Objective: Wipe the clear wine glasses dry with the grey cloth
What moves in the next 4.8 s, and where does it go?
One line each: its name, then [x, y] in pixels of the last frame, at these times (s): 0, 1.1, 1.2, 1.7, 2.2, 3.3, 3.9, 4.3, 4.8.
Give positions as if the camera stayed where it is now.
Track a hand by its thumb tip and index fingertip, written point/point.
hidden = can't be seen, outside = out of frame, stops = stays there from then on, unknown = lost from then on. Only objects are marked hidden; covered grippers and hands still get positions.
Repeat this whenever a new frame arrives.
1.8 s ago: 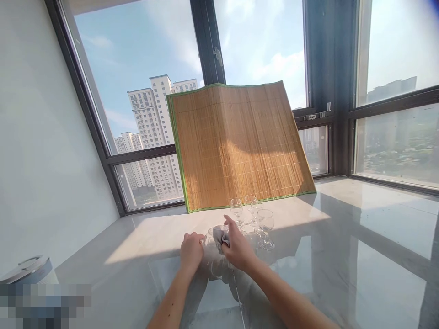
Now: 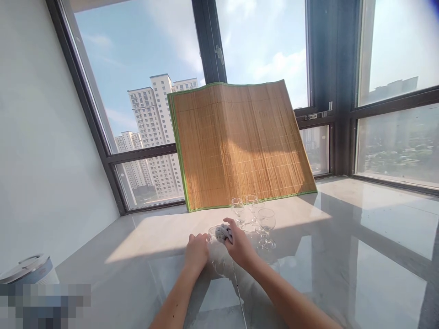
grey cloth: [224, 234] [223, 236] [223, 235] [225, 231] [230, 299] [230, 299] [230, 299] [230, 299] [223, 296]
clear wine glass: [217, 235] [218, 236] [217, 235] [186, 226] [191, 224] [216, 242] [215, 246] [217, 240] [242, 223]
left hand: [204, 241]/[209, 241] [207, 242]/[213, 244] [208, 242]/[214, 245] [200, 225]/[206, 226] [204, 226]/[207, 230] [235, 267]/[229, 268] [244, 280]/[239, 279] [230, 252]/[227, 259] [193, 228]/[196, 232]
right hand: [230, 240]/[223, 222] [232, 240]/[223, 225] [232, 239]/[224, 225] [233, 234]/[229, 220] [217, 248]/[219, 222] [236, 224]/[245, 204] [237, 226]/[242, 207] [233, 225]/[232, 212] [228, 313]/[213, 271]

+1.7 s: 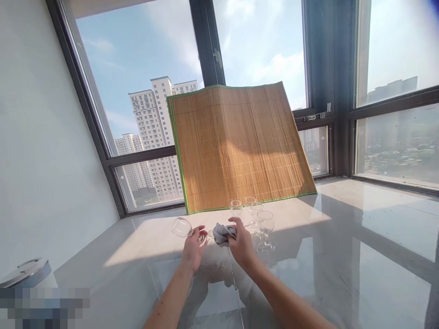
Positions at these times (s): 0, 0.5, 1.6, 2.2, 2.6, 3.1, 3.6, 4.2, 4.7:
grey cloth: [223, 234] [228, 303] [228, 303] [228, 303] [228, 303] [221, 300] [232, 292] stops
clear wine glass: [184, 228] [189, 227] [215, 245] [213, 249] [215, 242] [240, 226] [240, 226] [231, 228] [210, 229]
left hand: [199, 227]/[204, 228] [203, 228]/[206, 232] [234, 270]/[227, 271] [242, 283]/[237, 282] [228, 255]/[226, 262] [192, 230]/[194, 234] [202, 230]/[204, 235] [225, 248]/[224, 245] [210, 241]/[209, 245]
right hand: [231, 236]/[228, 222] [215, 251]/[218, 224] [234, 226]/[243, 206] [235, 228]/[240, 209] [231, 227]/[230, 215] [226, 317]/[211, 274] [222, 245]/[219, 232] [230, 229]/[233, 212] [227, 229]/[230, 215]

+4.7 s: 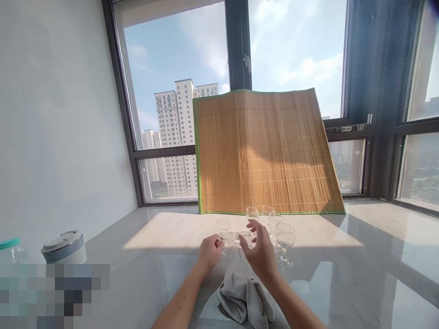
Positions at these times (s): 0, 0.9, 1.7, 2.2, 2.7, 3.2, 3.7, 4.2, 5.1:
clear wine glass: [224, 231] [205, 219] [205, 215] stops
clear wine glass: hidden [259, 238] [235, 235] [202, 226] stops
clear wine glass: [285, 239] [285, 239] [285, 239] [281, 238] [278, 236] [244, 240] [208, 235] [197, 231] [196, 231]
clear wine glass: [274, 228] [274, 228] [274, 228] [274, 228] [274, 228] [274, 228] [274, 228] [274, 228] [236, 232]
left hand: [222, 244]/[222, 248] [206, 241]/[208, 237] [235, 257]/[235, 261] [202, 240]/[202, 246] [199, 241]/[201, 237] [242, 261]/[239, 252] [210, 251]/[210, 251] [197, 249]/[197, 240] [242, 268]/[242, 254]
right hand: [244, 235]/[248, 221] [250, 238]/[259, 225] [235, 248]/[237, 231] [275, 227]/[284, 211] [268, 233]/[271, 216] [243, 240]/[245, 223] [273, 223]/[285, 213] [271, 226]/[286, 218] [237, 238]/[246, 224]

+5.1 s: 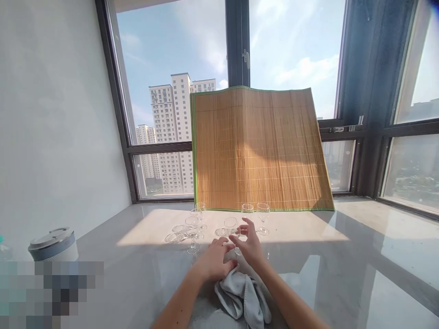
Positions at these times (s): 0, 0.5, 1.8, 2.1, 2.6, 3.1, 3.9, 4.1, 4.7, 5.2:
clear wine glass: [232, 228] [230, 225] [216, 221] [214, 214] stops
clear wine glass: [248, 213] [248, 213] [248, 213] [248, 213] [248, 213] [247, 218] [243, 223] [236, 223] [226, 223] [212, 222]
left hand: [237, 263]/[237, 249] [235, 260]/[244, 255] [225, 251]/[220, 238] [223, 247]/[219, 235] [227, 249]/[223, 238] [227, 247]/[224, 237] [244, 264]/[245, 249] [243, 264]/[245, 243] [228, 248]/[225, 239] [223, 246]/[218, 238]
right hand: [232, 234]/[241, 220] [233, 232]/[239, 220] [239, 243]/[243, 233] [239, 243]/[243, 234] [240, 242]/[243, 234] [243, 245]/[244, 244] [241, 232]/[243, 222] [235, 232]/[236, 222] [247, 229]/[246, 222] [254, 235]/[256, 226]

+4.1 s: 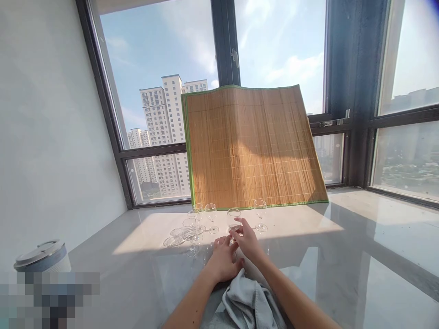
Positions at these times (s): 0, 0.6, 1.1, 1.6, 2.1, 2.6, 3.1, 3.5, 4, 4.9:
grey cloth: [248, 302] [248, 302] [248, 302] [248, 302] [248, 302] [248, 302] [248, 302] [253, 306] [253, 271] [250, 263]
clear wine glass: [234, 221] [223, 222] [210, 223] stops
clear wine glass: [260, 211] [260, 211] [260, 211] [259, 212] [251, 213] [228, 226] [216, 233] [216, 232] [212, 235] [211, 234]
left hand: [243, 262]/[244, 241] [227, 247]/[224, 239] [222, 246]/[218, 238] [226, 253]/[216, 241] [227, 249]/[222, 250] [223, 265]/[220, 275] [223, 266]/[214, 276] [221, 244]/[212, 248] [224, 260]/[212, 265] [215, 252]/[206, 256]
right hand: [233, 231]/[234, 221] [245, 226]/[244, 220] [252, 232]/[254, 223] [252, 234]/[255, 226] [248, 230]/[246, 231] [228, 243]/[228, 250] [237, 253]/[234, 254] [254, 317]/[233, 274] [257, 269]/[246, 252] [262, 289]/[239, 243]

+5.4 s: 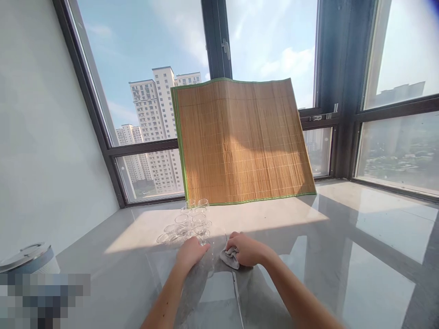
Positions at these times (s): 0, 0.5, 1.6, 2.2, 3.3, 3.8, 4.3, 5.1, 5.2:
grey cloth: [231, 258] [227, 247] [221, 246] [222, 225] [228, 228] [237, 225] [231, 227] [236, 227] [231, 230]
clear wine glass: [202, 228] [201, 229] [201, 229] [202, 228] [216, 224] [224, 230] [224, 230] [223, 223] [219, 218]
left hand: [207, 245]/[200, 251] [207, 243]/[200, 248] [207, 243]/[201, 248] [206, 243]/[200, 248] [211, 236]/[211, 239] [210, 239]/[214, 242] [213, 241]/[214, 246] [220, 234]/[216, 244] [218, 231]/[215, 240]
right hand: [240, 259]/[227, 255] [236, 253]/[226, 243] [224, 256]/[222, 251] [231, 237]/[222, 223] [234, 233]/[228, 219] [243, 230]/[238, 218] [235, 232]/[235, 217] [236, 228]/[238, 217] [233, 233]/[233, 220]

